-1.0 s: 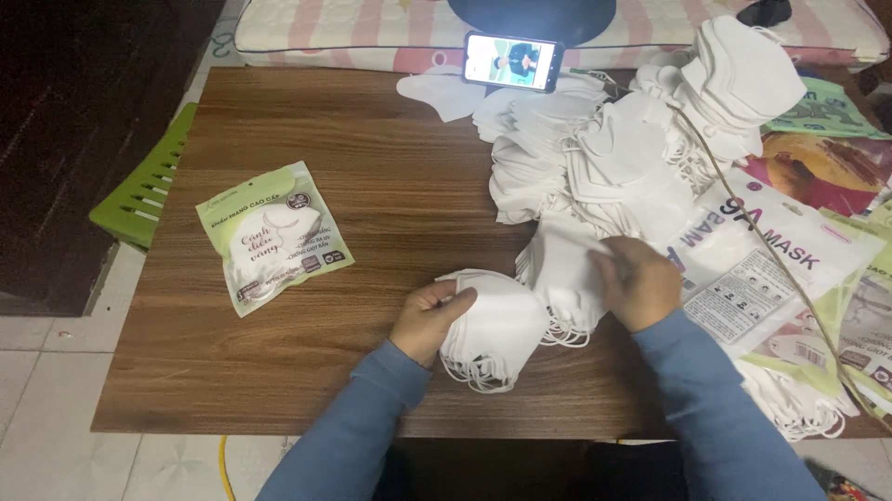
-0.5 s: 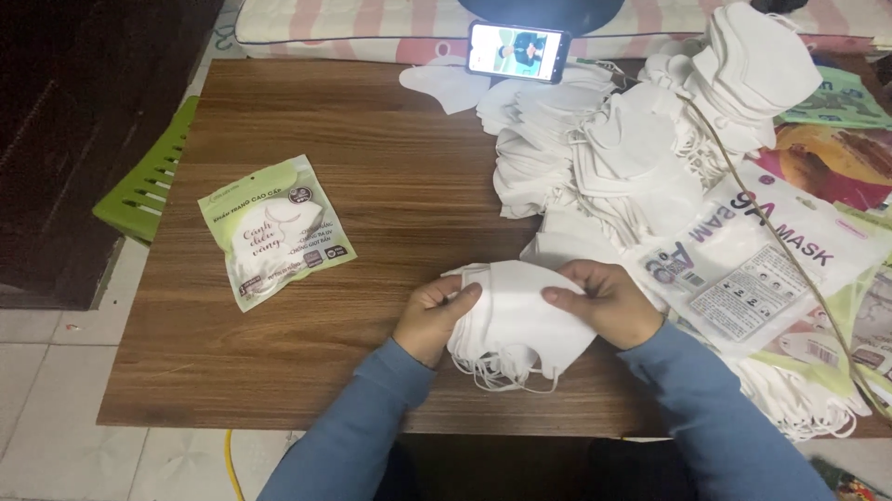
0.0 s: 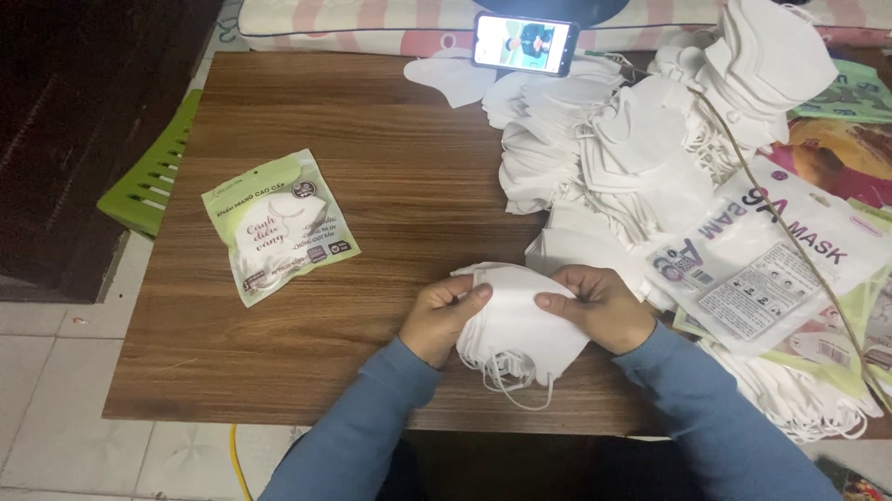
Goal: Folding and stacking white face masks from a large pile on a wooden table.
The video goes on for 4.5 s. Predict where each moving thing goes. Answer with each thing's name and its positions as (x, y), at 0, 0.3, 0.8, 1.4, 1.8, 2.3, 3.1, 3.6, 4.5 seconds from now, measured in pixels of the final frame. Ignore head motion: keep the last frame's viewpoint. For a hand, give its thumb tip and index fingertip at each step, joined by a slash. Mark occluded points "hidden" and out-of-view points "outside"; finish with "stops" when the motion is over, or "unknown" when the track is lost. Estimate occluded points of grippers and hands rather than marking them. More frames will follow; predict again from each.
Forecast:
white face mask: hidden hidden (582, 246) (577, 256) (579, 256) (571, 301) (527, 325) (525, 323) hidden
white face mask: hidden hidden hidden hidden hidden hidden (583, 246) (577, 260) (571, 308)
right hand: (535, 300)/(539, 298) (536, 304)/(539, 302) (530, 307)/(532, 301) (593, 275)/(605, 242) (599, 270)/(605, 243) (572, 281)/(573, 272) (527, 309)/(534, 310) (589, 270)/(599, 244) (571, 279)/(569, 270)

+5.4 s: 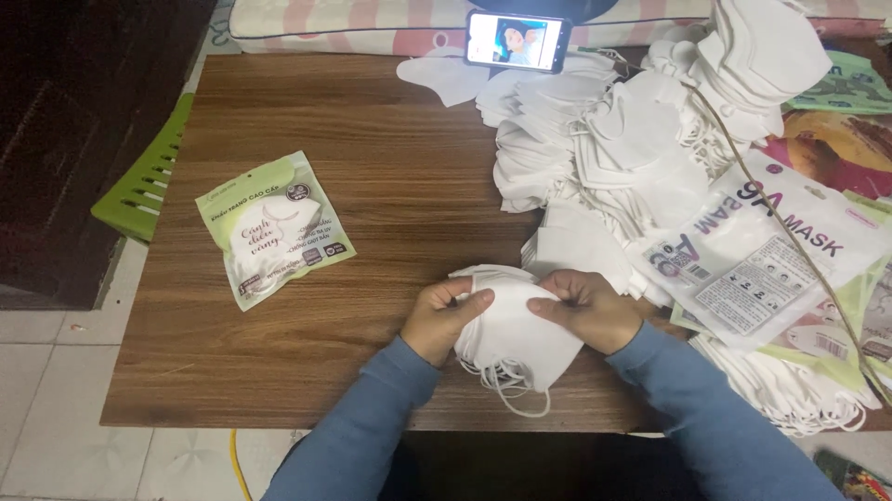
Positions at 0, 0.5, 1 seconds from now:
white face mask: (577, 244) (572, 253) (578, 278)
left hand: (500, 294)/(498, 285) (492, 291)/(492, 284) (488, 285)/(472, 273)
right hand: (527, 303)/(532, 303) (593, 272)/(601, 243) (598, 260)/(598, 249)

